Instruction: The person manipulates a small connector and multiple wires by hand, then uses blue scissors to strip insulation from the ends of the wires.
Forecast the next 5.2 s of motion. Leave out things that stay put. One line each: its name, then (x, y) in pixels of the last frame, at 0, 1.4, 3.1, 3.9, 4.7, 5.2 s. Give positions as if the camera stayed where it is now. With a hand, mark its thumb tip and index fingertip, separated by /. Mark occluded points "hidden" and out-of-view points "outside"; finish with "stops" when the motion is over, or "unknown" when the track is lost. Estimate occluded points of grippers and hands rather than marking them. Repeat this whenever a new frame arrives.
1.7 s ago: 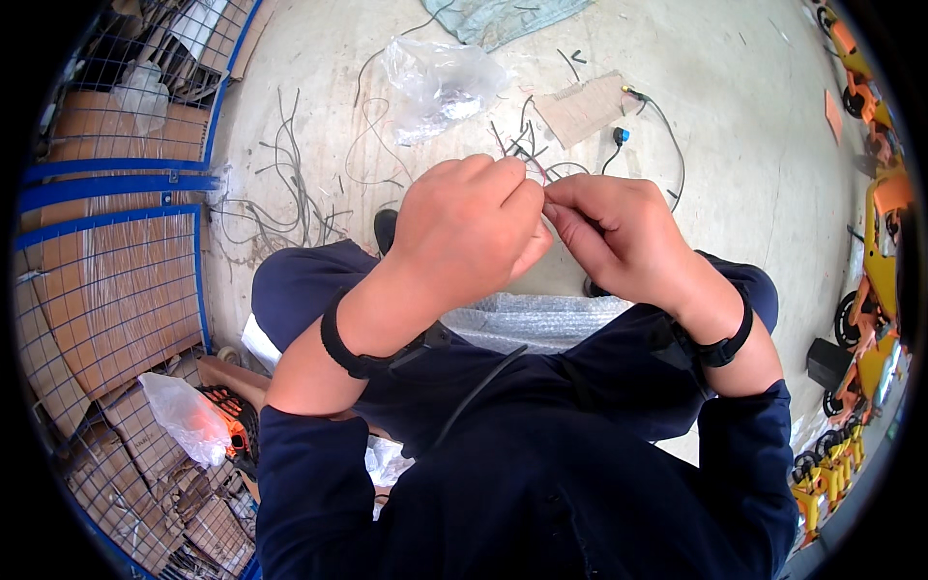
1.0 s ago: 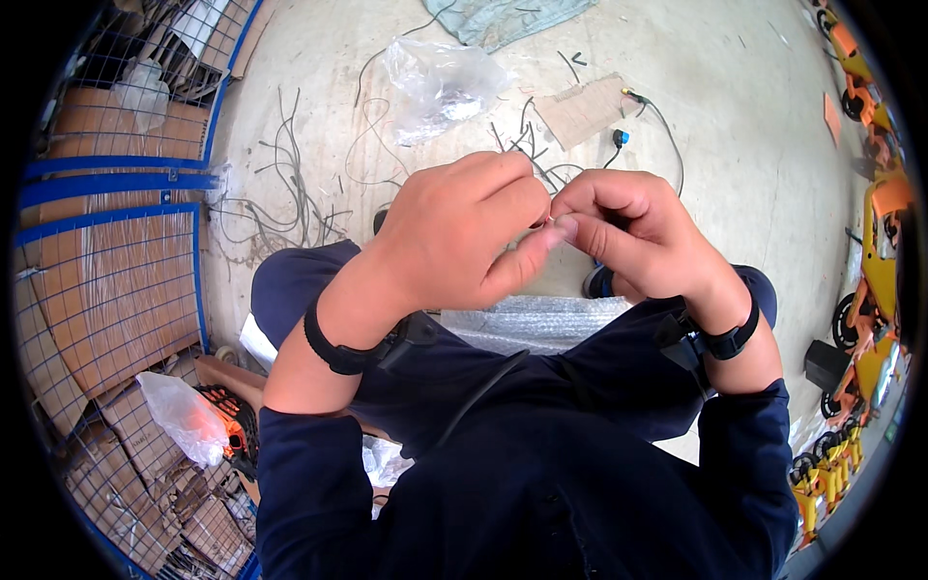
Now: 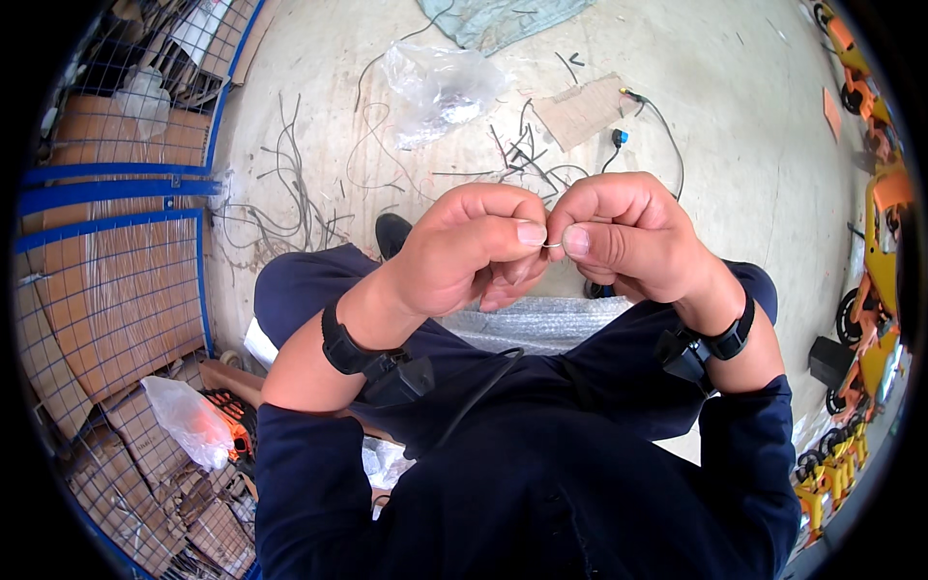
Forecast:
thin red wire: (552, 245) (552, 185) (566, 266) (574, 186) (559, 220) (552, 235)
left hand: (533, 225)/(529, 264) (526, 191)/(520, 187) (539, 248)/(534, 304) (547, 218)/(552, 186) (548, 226)/(533, 213) (532, 205)/(526, 246)
right hand: (572, 235)/(548, 242) (571, 184)/(565, 188) (593, 255)/(577, 281) (614, 175)/(597, 202) (568, 233)/(560, 232) (573, 242)/(557, 252)

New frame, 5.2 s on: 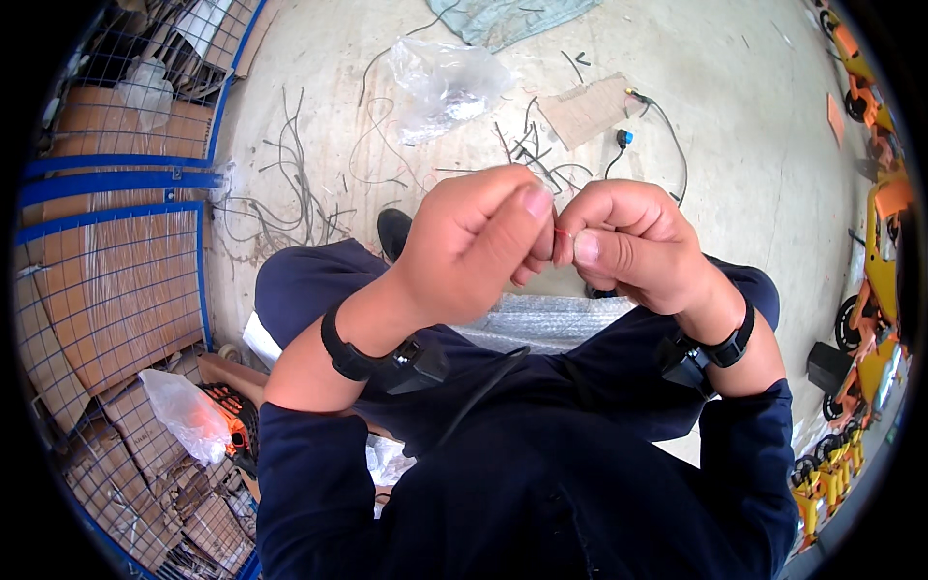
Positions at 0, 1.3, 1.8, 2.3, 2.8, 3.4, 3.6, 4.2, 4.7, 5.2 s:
thin red wire: (563, 233) (559, 193) (555, 193) (565, 202) (571, 230) (568, 213) (569, 186) (567, 170) (570, 176) (567, 205)
left hand: (544, 202)/(536, 245) (533, 195)/(546, 181) (533, 190)/(538, 181) (543, 197)/(539, 199) (546, 203)/(545, 237) (527, 170)/(538, 217) (547, 188)/(554, 176) (545, 182)/(542, 178) (539, 157)/(519, 151) (559, 209)/(538, 210)
right hand: (584, 241)/(568, 251) (575, 206)/(564, 199) (577, 206)/(561, 203) (570, 223)/(570, 223) (603, 229)/(580, 252) (624, 214)/(599, 251) (621, 193)/(600, 229) (591, 177)/(573, 184) (599, 182)/(585, 196) (573, 214)/(562, 220)

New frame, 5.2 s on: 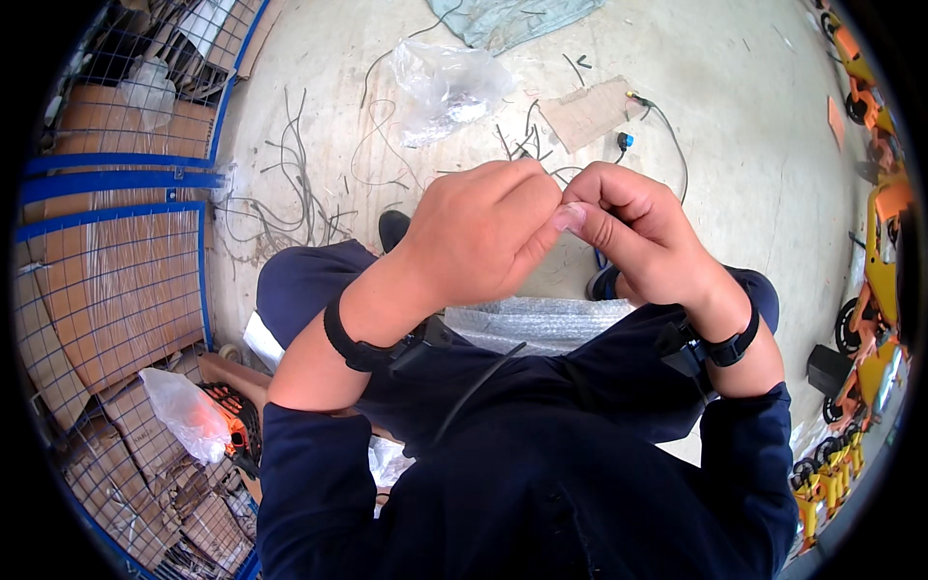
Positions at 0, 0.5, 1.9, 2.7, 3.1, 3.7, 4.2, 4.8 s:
thin red wire: (567, 207) (573, 222) (560, 215) (575, 231) (574, 231) (564, 229) (579, 248) (579, 252)
left hand: (559, 211)/(538, 212) (540, 195)/(549, 241) (542, 220)/(541, 209) (548, 229)/(564, 214) (547, 232)/(567, 219) (543, 232)/(552, 214) (556, 244)/(570, 221) (560, 258)/(571, 234)
right hand: (572, 216)/(562, 222) (605, 214)/(584, 240) (578, 232)/(570, 228) (590, 232)/(573, 239) (591, 238)/(579, 238) (575, 244)/(562, 240) (593, 245)/(570, 252) (592, 254)/(569, 254)

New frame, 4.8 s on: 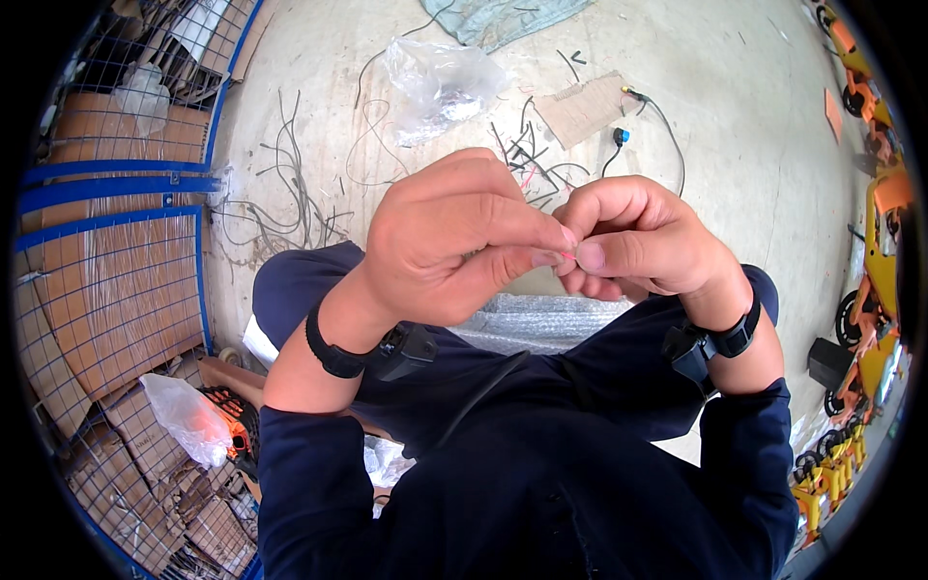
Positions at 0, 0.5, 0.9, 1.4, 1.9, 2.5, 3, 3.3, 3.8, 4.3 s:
thin red wire: (571, 252) (565, 258) (555, 239) (550, 216) (553, 176) (553, 169) (550, 174) (554, 154) (580, 116) (563, 139)
left hand: (552, 259)/(563, 234) (554, 261)/(565, 230) (541, 238)/(553, 213) (537, 216)/(543, 199) (536, 166)/(525, 149) (517, 197)/(530, 185) (482, 161)/(484, 159) (537, 188)/(535, 177) (562, 204)/(555, 166) (560, 182)/(557, 152)
right hand: (585, 253)/(562, 254) (579, 261)/(564, 268) (567, 247)/(558, 248) (557, 234)/(546, 228) (571, 195)/(564, 189) (557, 205)/(558, 191) (570, 196)/(564, 197) (588, 178)/(564, 192) (616, 150)/(591, 170) (598, 160)/(575, 175)

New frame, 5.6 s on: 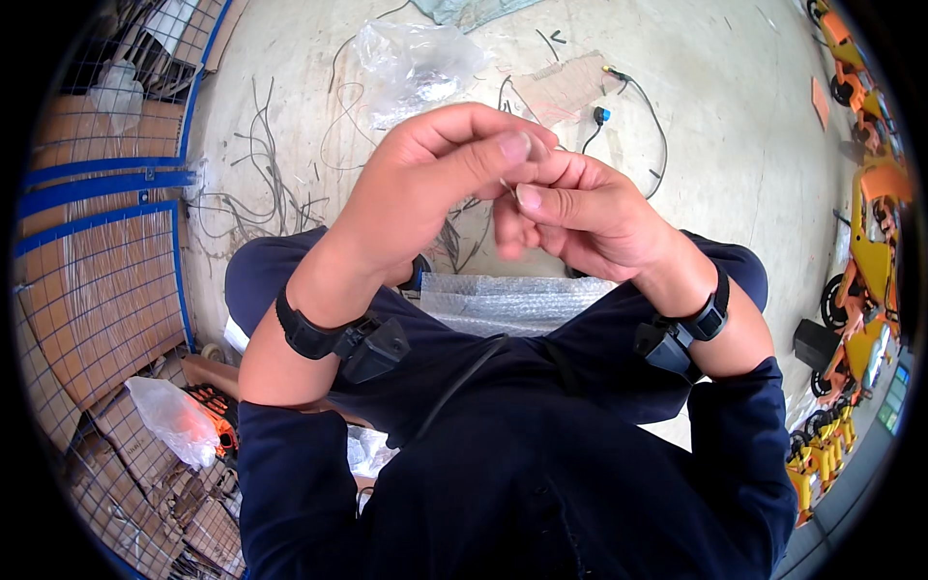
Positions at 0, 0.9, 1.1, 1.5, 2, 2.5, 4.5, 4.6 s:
thin red wire: (515, 188) (480, 103) (492, 83) (520, 115) (543, 144) (578, 130) (572, 164) (572, 164)
blue-handled scissors: (548, 201) (548, 201) (548, 201) (548, 190) (659, 50) (549, 168) (562, 190) (562, 191)
left hand: (504, 134)/(533, 141) (454, 114)/(463, 109) (452, 110)/(472, 107) (466, 124)/(494, 113) (529, 149)/(546, 155) (533, 151)/(555, 145) (558, 198)/(569, 178) (559, 199)/(568, 180)
right hand: (532, 180)/(488, 194) (568, 220)/(571, 212) (564, 216)/(566, 212) (557, 208)/(561, 195) (661, 65)/(658, 71) (569, 169)/(584, 198) (573, 187)/(594, 203) (572, 188)/(594, 203)

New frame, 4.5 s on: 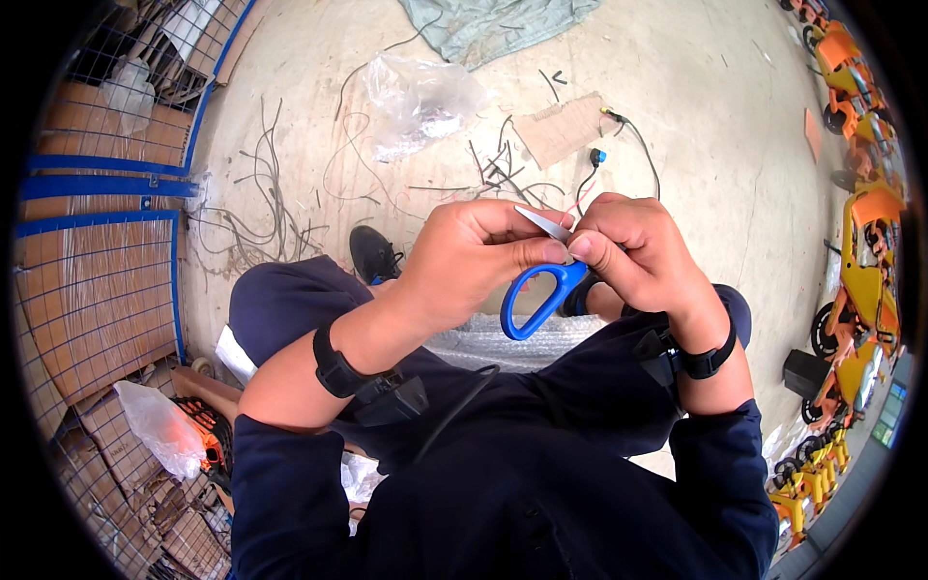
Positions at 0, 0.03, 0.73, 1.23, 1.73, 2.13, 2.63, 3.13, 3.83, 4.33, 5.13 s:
thin red wire: (570, 219) (570, 219) (588, 216) (576, 200) (580, 216) (600, 227) (588, 209) (598, 213) (588, 211) (593, 212) (597, 216)
blue-handled scissors: (563, 261) (562, 262) (560, 266) (557, 259) (563, 265) (581, 279) (575, 269) (566, 270) (574, 272) (564, 273) (564, 272)
left hand: (556, 251)/(567, 231) (556, 252)/(565, 233) (535, 244)/(557, 240) (539, 241)/(571, 219) (532, 255)/(569, 241) (530, 269)/(569, 240) (533, 260)/(581, 224) (536, 259)/(582, 223) (543, 262)/(585, 208) (542, 250)/(582, 218) (533, 258)/(572, 235)

